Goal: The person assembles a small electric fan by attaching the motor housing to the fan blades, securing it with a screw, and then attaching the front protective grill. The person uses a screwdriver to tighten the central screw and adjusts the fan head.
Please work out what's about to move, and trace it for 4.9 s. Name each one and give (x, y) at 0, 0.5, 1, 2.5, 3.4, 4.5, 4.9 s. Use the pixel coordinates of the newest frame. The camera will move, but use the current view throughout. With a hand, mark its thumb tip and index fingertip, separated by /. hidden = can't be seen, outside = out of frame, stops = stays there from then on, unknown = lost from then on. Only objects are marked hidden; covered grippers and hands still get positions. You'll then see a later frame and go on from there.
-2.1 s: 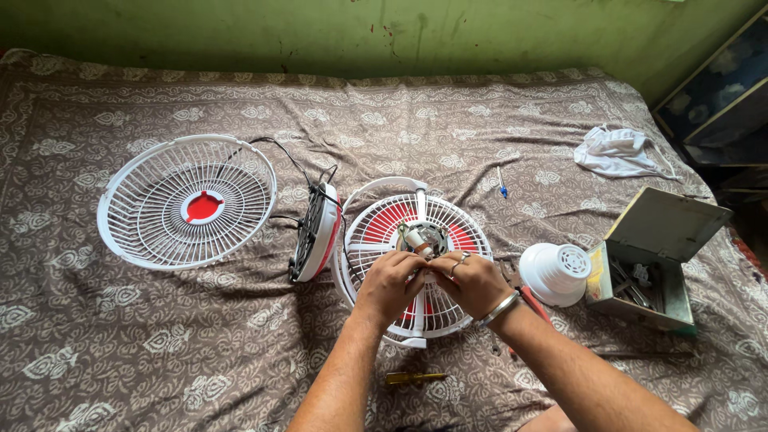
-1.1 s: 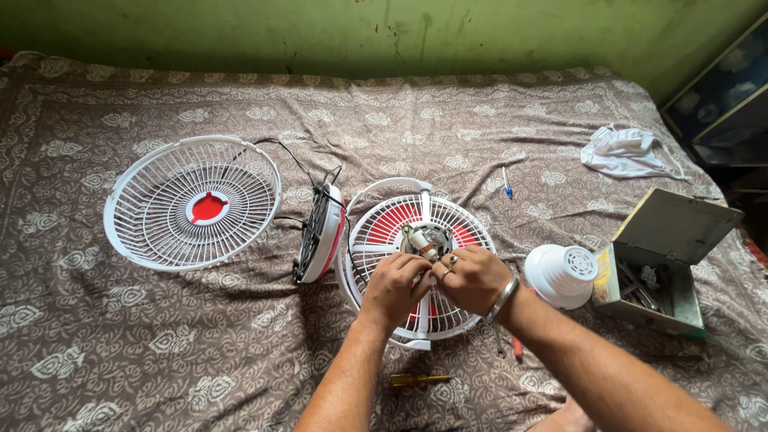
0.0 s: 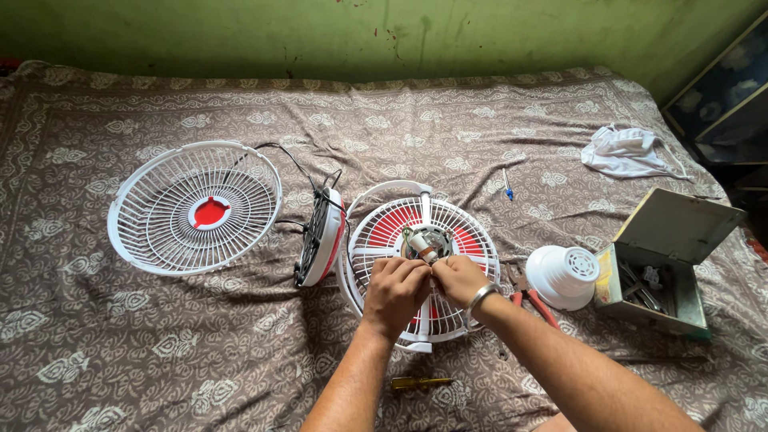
left hand: (430, 278)/(427, 269) (417, 276)/(419, 269) (416, 253)/(412, 229) (445, 258)/(446, 250) (450, 267)/(447, 260) stops
right hand: (432, 261)/(433, 283) (398, 219)/(397, 209) (421, 237)/(421, 222) (459, 258)/(454, 249) (459, 267)/(459, 258) (462, 261)/(460, 251) (454, 269)/(457, 258)

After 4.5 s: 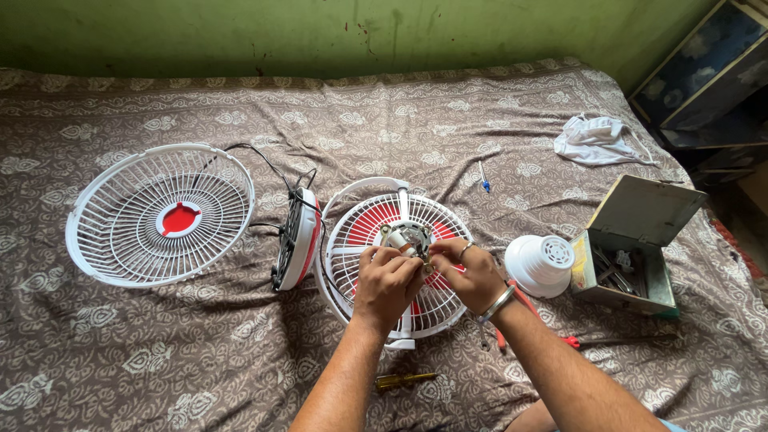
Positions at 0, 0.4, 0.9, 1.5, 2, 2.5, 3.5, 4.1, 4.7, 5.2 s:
white vented motor cover: (541, 264) (541, 264) (541, 264) (541, 264) (541, 264) (500, 193) (397, 255) (392, 255) (400, 252) (406, 251)
left hand: (425, 270)/(418, 266) (425, 270)/(419, 265) (422, 271)/(416, 265) (412, 266)/(408, 249) (413, 281)/(380, 242) (362, 262)/(347, 238) (383, 301)/(366, 277) (382, 303)/(383, 295) (423, 296)/(370, 237) (418, 291)/(373, 237)
right hand: (438, 261)/(437, 250) (430, 269)/(433, 259) (436, 252)/(431, 271) (419, 248)/(419, 262) (490, 206)/(493, 218) (507, 203)/(540, 165) (388, 263)/(403, 222) (380, 242)/(416, 217) (391, 235)/(417, 229) (415, 275)/(430, 234)

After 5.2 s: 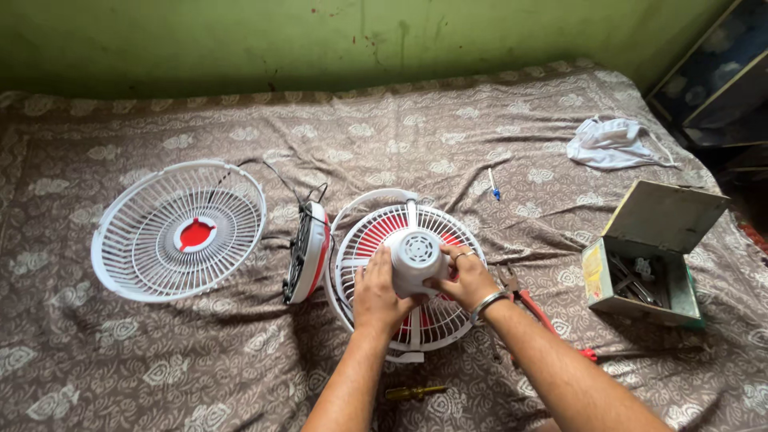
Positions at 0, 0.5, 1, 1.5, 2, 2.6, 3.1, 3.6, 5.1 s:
left hand: (428, 302)/(382, 247) (434, 301)/(382, 249) (437, 302)/(385, 248) (439, 299)/(385, 250) (443, 301)/(390, 252) (443, 301)/(386, 251) (443, 300)/(386, 252) (430, 278)/(395, 237) (429, 273)/(397, 235)
right hand: (424, 285)/(439, 243) (410, 281)/(429, 231) (415, 278)/(431, 228) (417, 278)/(429, 227) (549, 298)/(555, 295) (498, 293)/(495, 284) (432, 250)/(427, 238) (430, 249)/(426, 239) (430, 257)/(422, 245)

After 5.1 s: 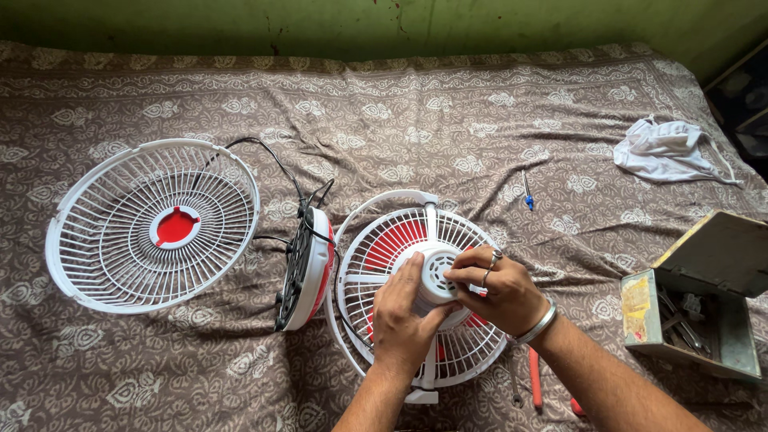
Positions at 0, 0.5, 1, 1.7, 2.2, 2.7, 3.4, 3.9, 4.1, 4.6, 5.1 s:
small metal screw: (448, 277) (448, 281) (447, 272) (448, 264) (448, 262) (451, 266) (447, 266) stops
left hand: (452, 306)/(416, 257) (456, 308)/(414, 259) (455, 304)/(417, 254) (466, 297)/(418, 248) (458, 296)/(416, 249) (463, 298)/(418, 252) (465, 301)/(416, 253) stops
right hand: (455, 290)/(448, 275) (453, 288)/(448, 275) (452, 281)/(447, 268) (455, 274)/(448, 260) (462, 311)/(446, 266) (463, 302)/(453, 272) (464, 305)/(452, 257) (453, 274)/(445, 263) (457, 270)/(447, 261) (455, 273)/(443, 260) (452, 279)/(444, 267)

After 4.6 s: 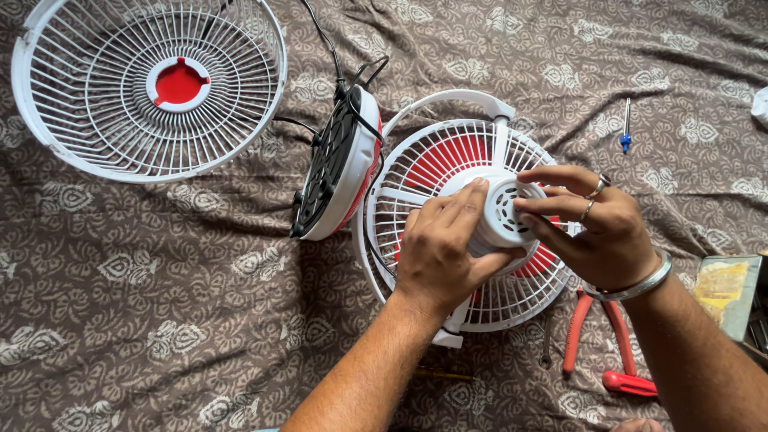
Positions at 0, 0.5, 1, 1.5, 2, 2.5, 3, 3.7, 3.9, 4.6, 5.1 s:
white vented motor cover: (503, 218) (502, 219) (500, 216) (504, 227) (494, 228) (494, 227) (497, 226) (495, 228) (496, 228) (495, 228) (498, 237)
yellow-handled screwdriver: (440, 373) (440, 373) (440, 373) (440, 373) (440, 373) (506, 320) (614, 234) (578, 215) (579, 215) (562, 211) (544, 227)
left hand: (525, 259)/(481, 184) (523, 263)/(479, 187) (516, 265)/(479, 186) (516, 268)/(477, 192) (499, 277)/(474, 197) (495, 277)/(470, 199) (495, 276)/(469, 198) (495, 278)/(469, 200) (496, 278)/(470, 199) (495, 279)/(469, 199) (544, 259)/(498, 187)
right hand: (527, 223)/(519, 205) (520, 230)/(517, 214) (521, 219)/(521, 204) (583, 229)/(584, 231) (618, 389)/(624, 360) (439, 398)/(425, 376) (596, 244)/(637, 195) (574, 221)/(622, 180) (572, 222)/(618, 182) (565, 208)/(573, 199) (530, 199)/(616, 247)

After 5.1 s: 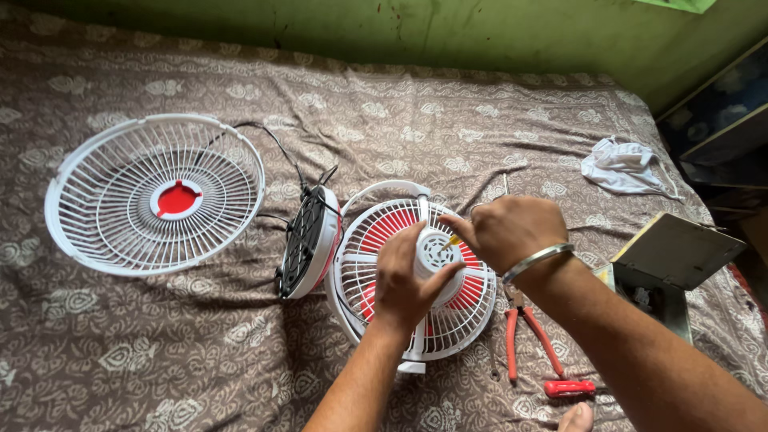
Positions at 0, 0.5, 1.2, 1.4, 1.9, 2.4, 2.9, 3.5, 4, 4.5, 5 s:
white vented motor cover: (434, 260) (445, 273) (445, 273) (445, 273) (446, 272) (445, 269) (439, 273) (441, 274) (452, 286) (520, 304) (520, 304)
yellow-handled screwdriver: (455, 240) (477, 233) (485, 241) (485, 241) (469, 244) (477, 236) hidden hidden (560, 283) (615, 322) (615, 322)
left hand: (464, 265)/(423, 221) (471, 245)/(466, 201) (475, 241)/(473, 187) (470, 248)/(455, 190) (448, 300)/(430, 233) (447, 297)/(427, 232) (443, 300)/(422, 234) (443, 305)/(419, 238) (444, 312)/(411, 241) (426, 415)/(428, 322) (412, 377)/(442, 353)
right hand: (443, 224)/(502, 246) (463, 223)/(470, 223) (460, 224)/(489, 226) (472, 232)/(473, 229) (457, 240)/(466, 241) (469, 252)/(478, 250) (464, 262)/(473, 251) (461, 261)/(466, 258) (552, 287)/(559, 270) (503, 300)/(527, 276) (508, 311)/(508, 286)

